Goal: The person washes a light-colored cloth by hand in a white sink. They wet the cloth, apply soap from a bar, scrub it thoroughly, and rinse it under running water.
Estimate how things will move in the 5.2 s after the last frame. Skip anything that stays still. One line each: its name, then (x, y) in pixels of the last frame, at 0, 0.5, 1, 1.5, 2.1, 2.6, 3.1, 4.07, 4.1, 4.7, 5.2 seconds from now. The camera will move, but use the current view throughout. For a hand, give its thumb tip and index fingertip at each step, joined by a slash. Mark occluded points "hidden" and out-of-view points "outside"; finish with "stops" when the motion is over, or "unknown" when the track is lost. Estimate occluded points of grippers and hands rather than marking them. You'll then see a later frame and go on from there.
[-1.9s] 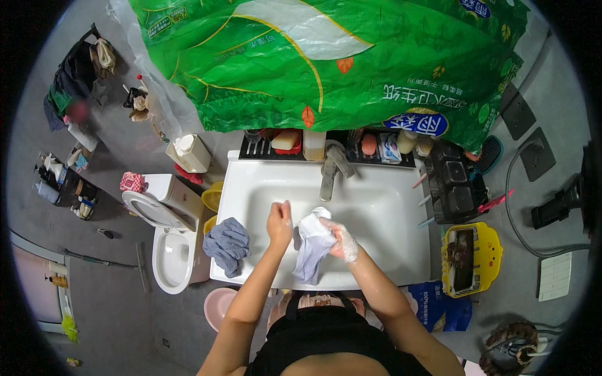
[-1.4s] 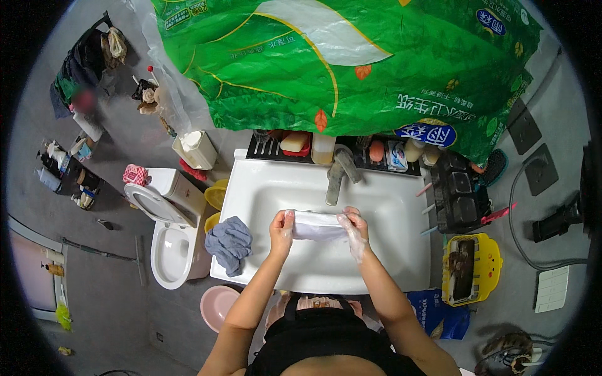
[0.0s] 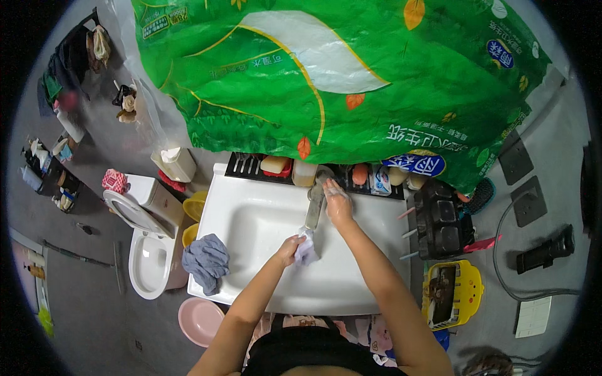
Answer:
pale lavender cloth: (305, 247) (306, 247) (267, 261) (280, 260) (315, 259) (305, 249) (304, 251) (314, 251) (317, 252) (309, 248) (303, 243)
left hand: (304, 238)/(306, 237) (306, 229)/(312, 231) (262, 250)/(268, 252) (278, 246)/(286, 250) (312, 235)/(317, 239) (291, 239)/(295, 237) (286, 244)/(288, 231) (290, 233)/(298, 240) (294, 233)/(304, 241) (282, 232)/(293, 234) (317, 245)/(316, 250)
right hand: (330, 197)/(325, 183) (330, 207)/(327, 193) (292, 243)/(291, 242) (291, 244)/(285, 251) (320, 251)/(318, 256) (328, 240)/(324, 242) (327, 249)/(329, 238) (329, 230)/(307, 233) (332, 231)/(309, 234) (333, 228)/(310, 232) (320, 234)/(302, 235)

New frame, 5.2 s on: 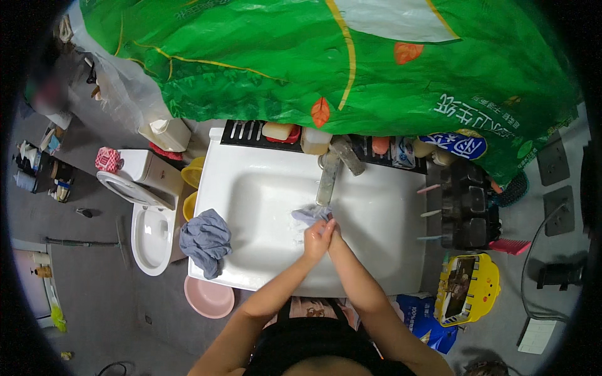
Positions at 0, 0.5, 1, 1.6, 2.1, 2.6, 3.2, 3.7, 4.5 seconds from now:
pale lavender cloth: (312, 216) (319, 224) (315, 220) (313, 220) (311, 221) (314, 220) (317, 228) (316, 234) (314, 243)
left hand: (328, 220)/(326, 225) (299, 204)/(305, 203) (289, 209)/(289, 198) (282, 208)/(292, 208) (303, 210)/(305, 210) (319, 214)/(318, 213) (318, 230)/(315, 224) (339, 163)/(336, 168) (298, 218)/(305, 219)
right hand: (332, 206)/(311, 206) (335, 208)/(315, 206) (346, 202)/(322, 200) (339, 200)/(314, 201) (321, 212)/(319, 211) (322, 208)/(309, 210) (320, 216)/(310, 218) (348, 151)/(337, 150) (320, 236)/(316, 237)

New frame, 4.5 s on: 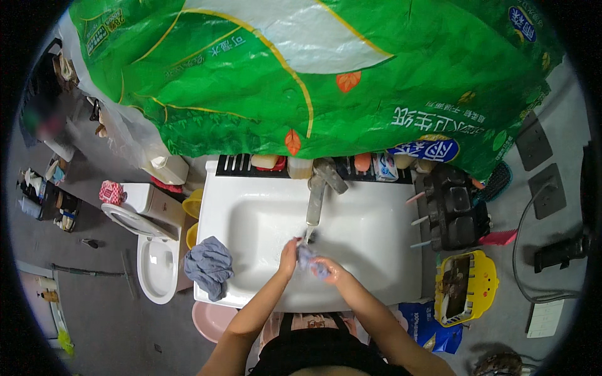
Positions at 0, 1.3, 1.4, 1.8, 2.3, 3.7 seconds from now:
pale lavender cloth: (311, 261) (355, 195) (351, 210) (314, 246) (297, 246) (306, 250)
left hand: (294, 239)/(301, 240) (302, 180)/(315, 177) (296, 193)/(306, 188) (303, 247)/(304, 247) (279, 244)/(279, 241) (299, 234)/(297, 233)
right hand: (317, 254)/(313, 256) (359, 197)/(347, 189) (358, 210)/(347, 203) (312, 248)/(316, 242) (315, 233)/(313, 231) (310, 237)/(303, 239)

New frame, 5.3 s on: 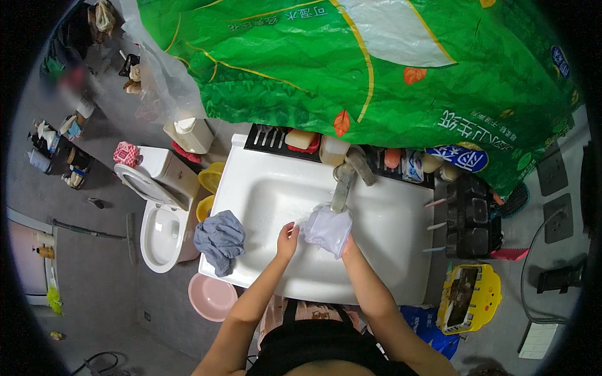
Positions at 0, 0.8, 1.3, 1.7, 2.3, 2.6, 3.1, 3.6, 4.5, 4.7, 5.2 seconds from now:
pale lavender cloth: (328, 228) (321, 224) (318, 237) (331, 227) (329, 237) (323, 231) (327, 229) (318, 230) (273, 251) (292, 245) (339, 240)
left hand: (298, 226)/(294, 221) (316, 213)/(322, 218) (307, 214)/(318, 216) (336, 223)/(332, 228) (337, 231)/(334, 231) (331, 225)/(329, 231) (307, 218)/(303, 217) (303, 212)/(308, 216) (263, 238)/(263, 239) (282, 228)/(285, 229) (343, 218)/(341, 227)
right hand: (336, 208)/(328, 213) (342, 229)/(332, 234) (324, 229)/(319, 227) (338, 218)/(321, 220) (331, 218)/(322, 220) (323, 226)/(318, 230) (330, 219)/(330, 214) (329, 233)/(329, 224) (286, 238)/(286, 242) (302, 226)/(291, 244) (345, 242)/(347, 238)

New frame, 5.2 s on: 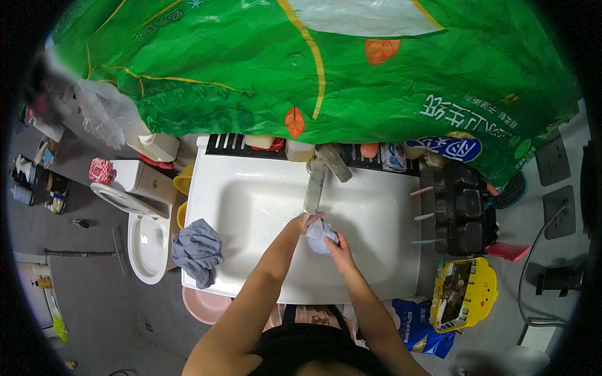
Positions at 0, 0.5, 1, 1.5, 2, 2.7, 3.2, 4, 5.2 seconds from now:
pale lavender cloth: (321, 236) (324, 235) (303, 237) (317, 229) (302, 228) (304, 234) (303, 229) (302, 235) (312, 229)
left hand: (322, 211)/(322, 220) (311, 222)/(311, 223) (300, 226)/(301, 212) (292, 217)/(295, 211) (284, 219)/(288, 210) (287, 217)/(309, 218) (301, 223)/(297, 219) (294, 219)/(300, 224) (290, 223)/(305, 223)
right hand: (326, 239)/(329, 233) (344, 234)/(348, 236) (315, 227)/(306, 225) (341, 218)/(336, 218) (316, 218)/(317, 225) (315, 220)/(312, 215) (305, 219)/(294, 219) (310, 222)/(310, 225) (294, 239)/(293, 232)

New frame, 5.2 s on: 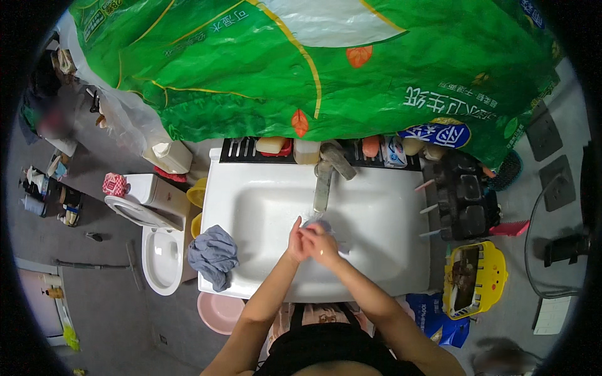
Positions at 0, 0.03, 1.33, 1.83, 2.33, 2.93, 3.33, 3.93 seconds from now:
pale lavender cloth: (322, 229) (322, 231) (315, 226) (319, 229) (310, 238) (302, 229) (309, 230) (299, 232)
left hand: (301, 225)/(315, 224) (302, 225)/(316, 223) (300, 218)/(313, 213) (323, 231)/(322, 226) (303, 222)/(311, 225) (267, 221)/(272, 221) (300, 224)/(304, 223) (272, 242)/(272, 229)
right hand: (305, 239)/(304, 232) (304, 244)/(302, 236) (334, 221)/(324, 222) (322, 219)/(312, 221) (317, 222)/(310, 229) (320, 215)/(313, 217) (319, 219)/(314, 218) (328, 212)/(319, 209)

